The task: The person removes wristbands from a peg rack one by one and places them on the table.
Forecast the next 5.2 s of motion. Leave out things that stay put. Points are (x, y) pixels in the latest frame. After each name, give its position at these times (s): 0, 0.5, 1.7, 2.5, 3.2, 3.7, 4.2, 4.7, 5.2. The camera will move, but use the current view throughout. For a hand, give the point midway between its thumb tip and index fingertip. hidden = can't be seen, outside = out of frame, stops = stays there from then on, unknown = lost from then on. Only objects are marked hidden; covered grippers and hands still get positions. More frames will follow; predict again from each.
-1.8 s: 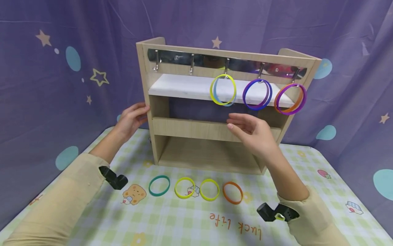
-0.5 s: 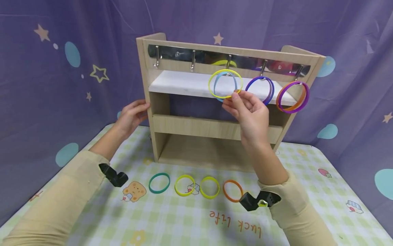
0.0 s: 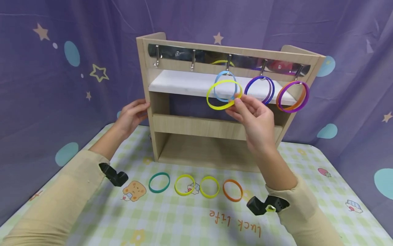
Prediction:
yellow wristband: (224, 95) (227, 125) (251, 171) (256, 193) stops
right hand: (230, 99) (233, 123) (254, 163) (258, 186) (254, 179) (242, 167) (231, 145) (229, 113) (234, 95)

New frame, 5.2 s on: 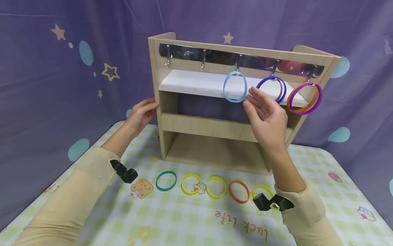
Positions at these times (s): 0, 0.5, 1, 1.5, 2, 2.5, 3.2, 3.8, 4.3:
light blue wristband: (235, 87) (235, 87) (233, 87) (233, 85) (225, 99) (209, 120) (182, 155) (163, 199) (159, 206)
right hand: (243, 96) (241, 90) (237, 91) (241, 87) (233, 97) (215, 118) (187, 151) (167, 191) (163, 197)

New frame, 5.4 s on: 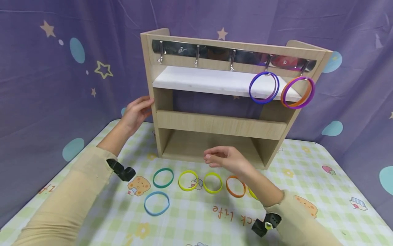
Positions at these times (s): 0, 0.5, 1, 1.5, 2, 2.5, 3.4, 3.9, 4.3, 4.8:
dark blue wristband: (263, 87) (263, 87) (263, 87) (263, 87) (265, 86) (247, 103) (201, 151) (184, 188) (184, 206) (185, 206)
right hand: (201, 156) (234, 130) (256, 115) (263, 105) (266, 99) (251, 109) (206, 147) (187, 181) (186, 198) (188, 197)

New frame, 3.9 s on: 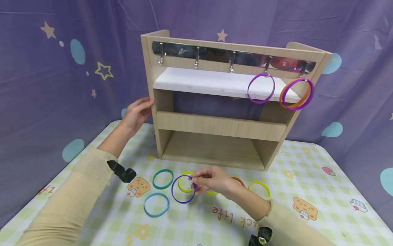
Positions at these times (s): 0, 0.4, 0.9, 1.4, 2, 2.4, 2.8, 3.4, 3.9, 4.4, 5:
dark blue wristband: (184, 189) (184, 207) stops
right hand: (187, 182) (186, 199) (188, 198) (203, 186) (230, 146) (248, 122) (262, 106) (261, 100) (262, 96) (264, 95) (263, 99)

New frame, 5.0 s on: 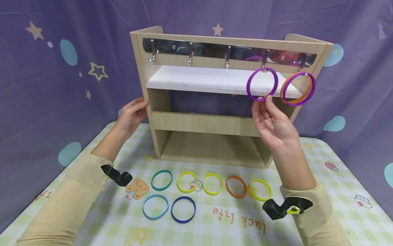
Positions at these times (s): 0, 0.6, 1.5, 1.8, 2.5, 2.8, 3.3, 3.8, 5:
purple wristband: (262, 84) (247, 98) (236, 127) (231, 140) (216, 180) (213, 201) (211, 212) stops
right hand: (262, 96) (255, 99) (241, 123) (235, 135) (218, 170) (213, 189) (213, 203) (221, 195) (295, 113)

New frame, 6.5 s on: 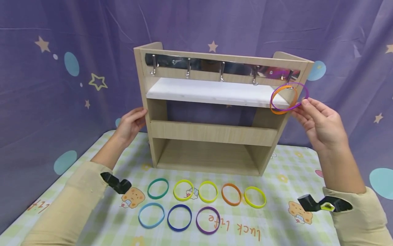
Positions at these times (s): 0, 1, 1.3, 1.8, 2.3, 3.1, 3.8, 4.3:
purple wristband: (290, 97) (263, 136) (256, 151) (247, 178) (242, 205) (237, 221) stops
right hand: (297, 102) (270, 137) (262, 149) (251, 172) (244, 198) (241, 209) (257, 182) (268, 151)

